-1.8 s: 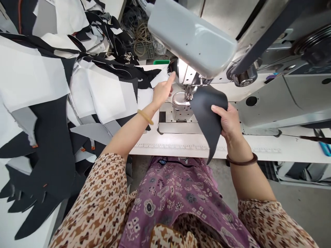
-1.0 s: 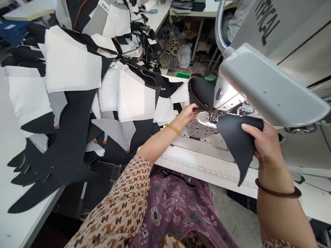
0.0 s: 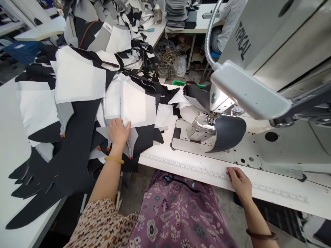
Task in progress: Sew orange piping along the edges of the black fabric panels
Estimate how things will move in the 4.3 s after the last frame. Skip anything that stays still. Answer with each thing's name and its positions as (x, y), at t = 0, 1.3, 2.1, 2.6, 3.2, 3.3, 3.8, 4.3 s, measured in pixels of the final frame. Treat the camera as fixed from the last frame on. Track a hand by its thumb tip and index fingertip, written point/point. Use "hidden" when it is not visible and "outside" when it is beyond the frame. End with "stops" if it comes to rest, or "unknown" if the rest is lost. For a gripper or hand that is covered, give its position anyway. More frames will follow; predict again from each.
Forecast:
long black panel with white lining and orange piping: (137, 110) (202, 184) (190, 170) (198, 155) (211, 161) (211, 162) (223, 158) (225, 156)
left hand: (132, 123)/(126, 123) (162, 145)/(158, 148) (184, 138)/(182, 146) (196, 115)/(202, 108) (193, 125)/(205, 129) (194, 127)/(207, 129) (205, 134)/(212, 126) (205, 136)/(214, 128)
right hand: (229, 168)/(228, 171) (264, 208)/(276, 205) (188, 147)/(193, 150) (199, 126)/(205, 134) (214, 130)/(215, 139) (219, 128)/(218, 138) (224, 117)/(223, 124) (222, 116)/(220, 119)

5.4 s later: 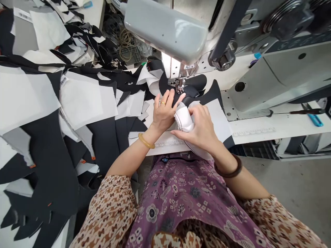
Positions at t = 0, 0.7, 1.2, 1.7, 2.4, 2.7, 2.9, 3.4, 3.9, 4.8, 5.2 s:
long black panel with white lining and orange piping: (209, 117) (217, 114) (211, 112) (209, 122) (209, 113) (210, 112) (210, 112) (210, 115) (215, 108) (221, 103) (215, 130)
left hand: (180, 106)/(183, 93) (179, 110)/(183, 105) (180, 111)/(183, 109) (192, 106)/(180, 106) (180, 106)/(184, 106) (177, 102)/(182, 100) (179, 104)/(183, 99) (182, 99)/(177, 102) (179, 103)/(182, 104) (186, 106)/(181, 106) (183, 101)/(179, 105)
right hand: (171, 129)/(185, 119) (189, 125)/(188, 119) (200, 118)/(197, 123) unknown

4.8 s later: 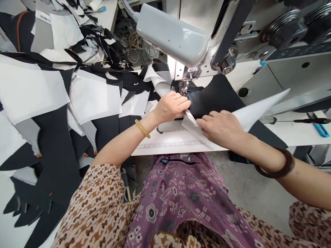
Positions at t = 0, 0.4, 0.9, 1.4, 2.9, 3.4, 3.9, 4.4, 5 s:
long black panel with white lining and orange piping: (222, 107) (216, 132) (233, 109) (229, 106) (230, 103) (217, 108) (224, 133) (218, 120) (222, 117)
left hand: (188, 107)/(184, 107) (186, 102)/(181, 106) (183, 104)/(186, 105) (182, 105)/(186, 105) (182, 100)/(185, 99) (181, 106)/(180, 109) (187, 102)/(182, 106) (187, 103)/(181, 103) (184, 104)/(183, 105)
right hand: (204, 126)/(204, 128) (204, 120)/(205, 117) (198, 117)/(195, 122) (196, 115)/(196, 123) (197, 107)/(197, 114) (200, 127)/(201, 125) (203, 121)/(209, 111) (208, 101)/(206, 101) (198, 114)/(194, 113)

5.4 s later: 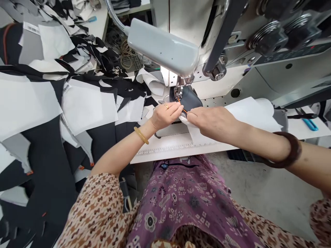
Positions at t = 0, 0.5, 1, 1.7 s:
long black panel with white lining and orange piping: (228, 117) (220, 114) (217, 119) (219, 120)
left hand: (178, 110)/(182, 109) (179, 105)/(180, 105) (183, 104)/(175, 105) (178, 107)/(181, 106)
right hand: (200, 119)/(196, 123) (197, 110)/(193, 114) (196, 102)/(195, 102) (189, 115)/(186, 120)

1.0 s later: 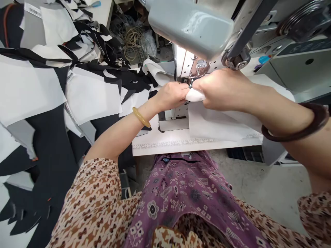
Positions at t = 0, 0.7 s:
left hand: (192, 97)/(183, 99) (186, 100)/(188, 99)
right hand: (207, 95)/(205, 95) (198, 108)/(193, 114)

